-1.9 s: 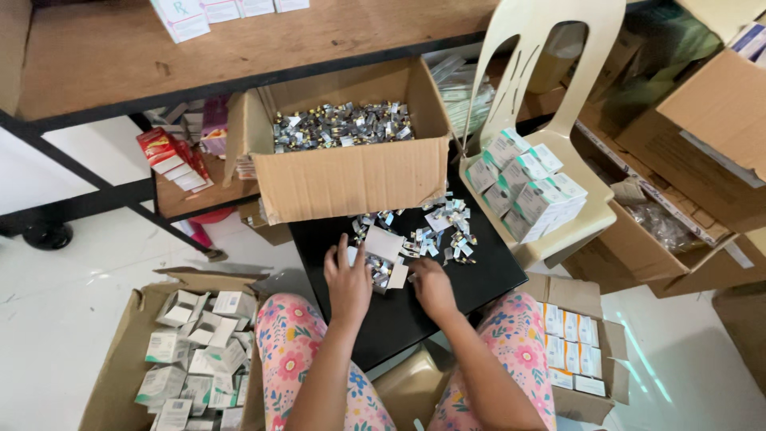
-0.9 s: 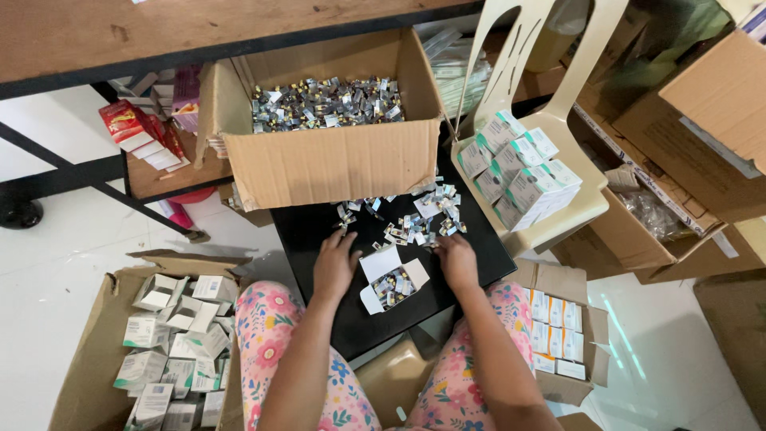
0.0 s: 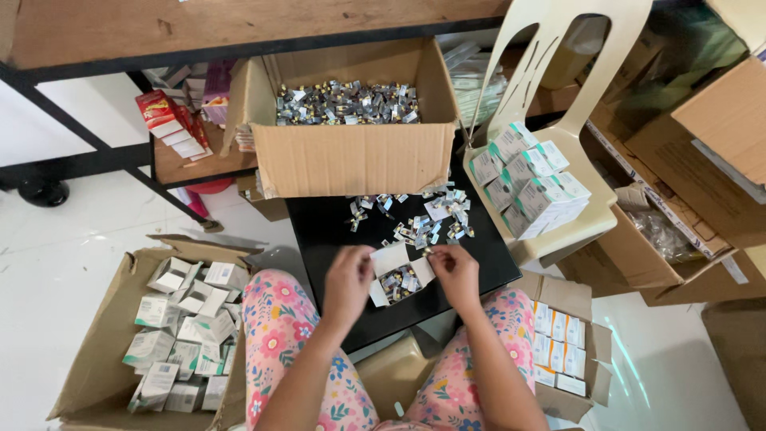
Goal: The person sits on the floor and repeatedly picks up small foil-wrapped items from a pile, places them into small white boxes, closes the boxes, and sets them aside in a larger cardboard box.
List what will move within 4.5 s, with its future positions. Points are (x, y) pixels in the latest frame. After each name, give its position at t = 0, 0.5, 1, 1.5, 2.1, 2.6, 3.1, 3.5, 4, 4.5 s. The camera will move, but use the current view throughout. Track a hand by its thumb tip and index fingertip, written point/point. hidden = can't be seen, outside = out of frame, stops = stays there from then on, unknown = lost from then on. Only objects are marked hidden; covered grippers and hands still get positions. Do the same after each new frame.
small white and green medicine box: (399, 280) (399, 280) (399, 280) (390, 276) (388, 274) (386, 279) (383, 277) (384, 281) (389, 276) (389, 283)
left hand: (375, 264)/(371, 250) (393, 277)/(392, 266) (365, 271)/(368, 254) (377, 278)/(374, 264) (382, 276)/(370, 261) (388, 287)/(367, 263) (357, 266)/(354, 257) (365, 271)/(361, 260) (379, 283)/(371, 255) (370, 274)/(380, 262)
right hand: (432, 259)/(434, 251) (413, 282)/(411, 267) (438, 264)/(437, 257) (410, 275)/(407, 269) (411, 269)/(408, 266) (418, 250)/(417, 245) (402, 268)/(399, 263) (406, 279)/(391, 270) (398, 274)/(414, 249) (401, 295)/(398, 284)

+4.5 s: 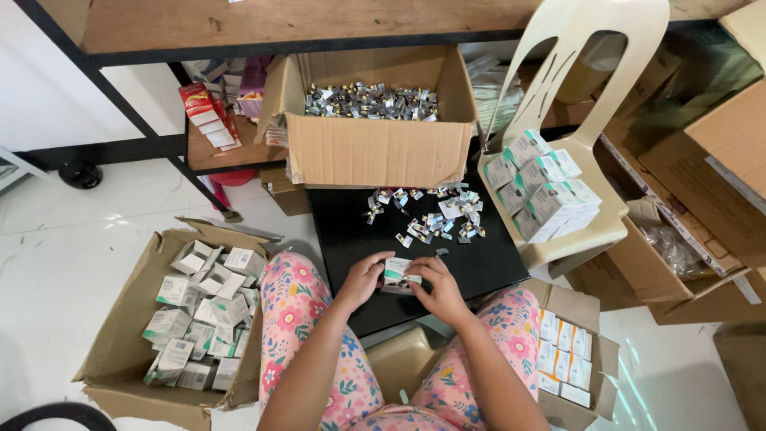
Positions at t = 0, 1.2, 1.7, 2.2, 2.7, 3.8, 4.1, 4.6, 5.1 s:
small white and green medicine box: (401, 274) (405, 271) (407, 271) (462, 239) (645, 184) (605, 192) (595, 194) stops
left hand: (383, 266)/(392, 256) (399, 283)/(396, 260) (400, 290)/(400, 265) (429, 260)/(434, 232) (513, 263)/(516, 233) (349, 217)/(347, 196) (255, 227)/(251, 209) (353, 155)/(338, 121) (360, 152)/(352, 129)
right hand: (412, 285)/(410, 273) (416, 286)/(413, 278) (415, 292)/(415, 282) (462, 259)/(470, 245) (634, 196)/(652, 185) (368, 232)/(364, 209) (326, 208)/(320, 188) (378, 142)/(385, 141) (378, 135)/(372, 109)

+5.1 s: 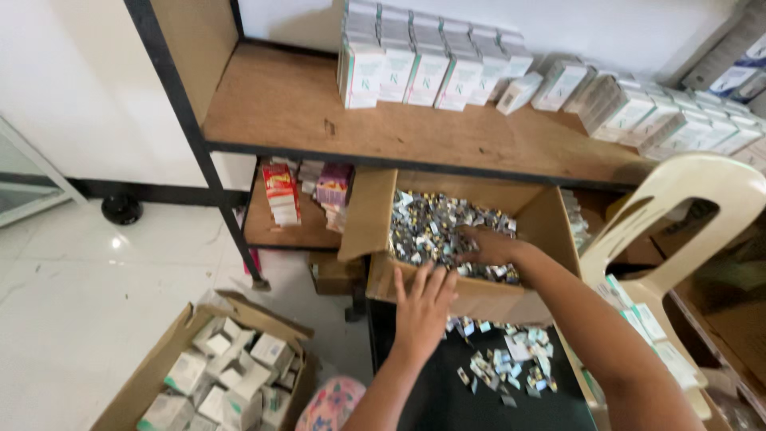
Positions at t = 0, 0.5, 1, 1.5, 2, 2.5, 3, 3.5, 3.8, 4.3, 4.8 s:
handful of foil-wrapped capsules: hidden (432, 245) (468, 213) (519, 243) (489, 357) (473, 336) (473, 338) (485, 351) (485, 351) hidden hidden
left hand: (456, 294)/(453, 271) (455, 292)/(456, 276) (460, 296)/(462, 275) (492, 310)/(496, 294) (451, 336)/(479, 323) (460, 320)/(463, 314) (469, 322)/(465, 312) (472, 343)/(467, 335) (479, 408)/(477, 389) (477, 388)/(478, 383) (527, 360)/(526, 355)
right hand: (459, 260)/(454, 229) (434, 271)/(418, 237) (461, 234)/(454, 216) (500, 268)/(492, 243) (483, 381)/(473, 355) (463, 332)/(472, 314) (462, 336)/(472, 315) (496, 320)/(488, 318) (516, 345)/(512, 342) (502, 390)/(510, 380) (552, 373)/(553, 362)

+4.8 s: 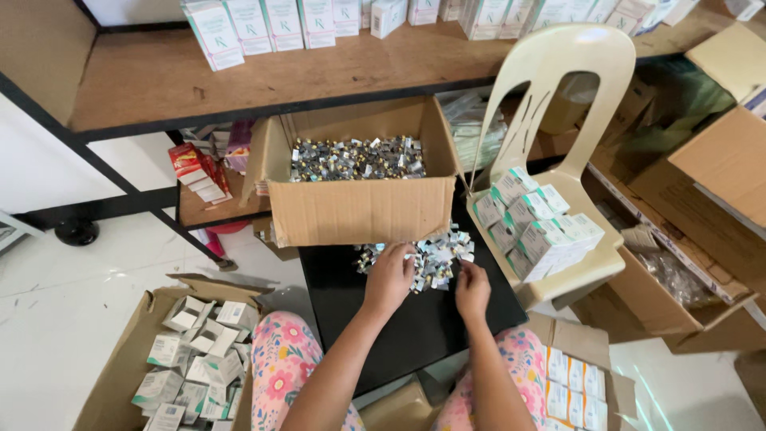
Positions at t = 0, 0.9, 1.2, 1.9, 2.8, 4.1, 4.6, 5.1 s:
small white and green medicine box: hidden hidden hidden hidden hidden hidden (181, 388) (197, 389)
handful of foil-wrapped capsules: hidden hidden (354, 200) (376, 130) (401, 255) hidden hidden hidden
left hand: (412, 257)/(410, 254) (376, 218)/(369, 205) (374, 211)/(367, 198) (368, 192)/(382, 187) (398, 254)/(387, 242) (401, 282)/(386, 261) (254, 322)/(251, 312) (196, 399)/(211, 391)
right hand: (463, 273)/(463, 263) (345, 209)/(339, 181) (358, 215)/(344, 198) (369, 148)/(364, 134) (401, 248)/(405, 240) (410, 256)/(409, 244) (266, 315)/(264, 310) (206, 365)/(204, 357)

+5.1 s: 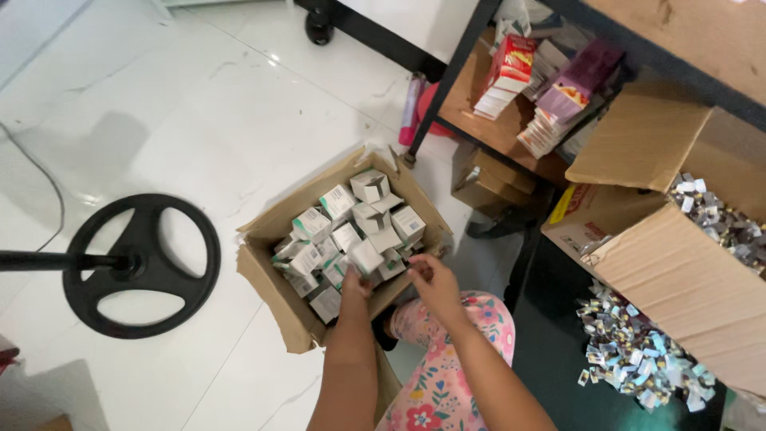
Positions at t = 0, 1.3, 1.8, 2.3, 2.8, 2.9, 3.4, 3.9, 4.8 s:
small white and green medicine box: (364, 257) (437, 321) outside outside outside outside outside outside outside
left hand: (351, 256)/(361, 256) (396, 309)/(401, 305) outside outside outside/(582, 426) outside/(586, 415) (565, 394)/(598, 390) outside/(604, 385) (585, 355)/(621, 316)
right hand: (409, 272)/(410, 262) (444, 283)/(437, 266) outside outside/(555, 421) outside outside (580, 426)/(588, 430) (621, 417)/(643, 411) (656, 407)/(658, 401)

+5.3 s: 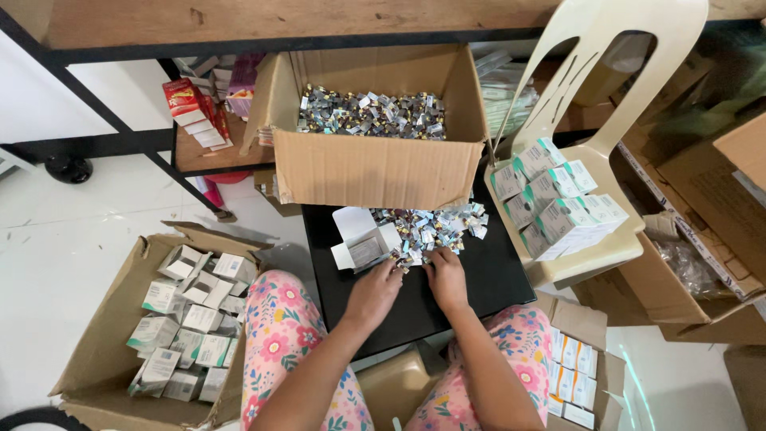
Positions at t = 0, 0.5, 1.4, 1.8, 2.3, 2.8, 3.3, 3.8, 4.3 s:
left hand: (398, 286)/(401, 269) (395, 284)/(396, 276) (355, 256)/(354, 243) (362, 272)/(364, 265) (408, 293)/(413, 271) (406, 291)/(408, 280) (384, 268)/(387, 257) (355, 267)/(353, 256) (361, 265)/(357, 253)
right hand: (426, 265)/(425, 255) (434, 251)/(436, 246) (387, 250)/(393, 243) (395, 246)/(400, 239) (424, 250)/(426, 233) (422, 249)/(423, 241) (415, 248)/(414, 243) (377, 267)/(378, 252) (370, 267)/(370, 250)

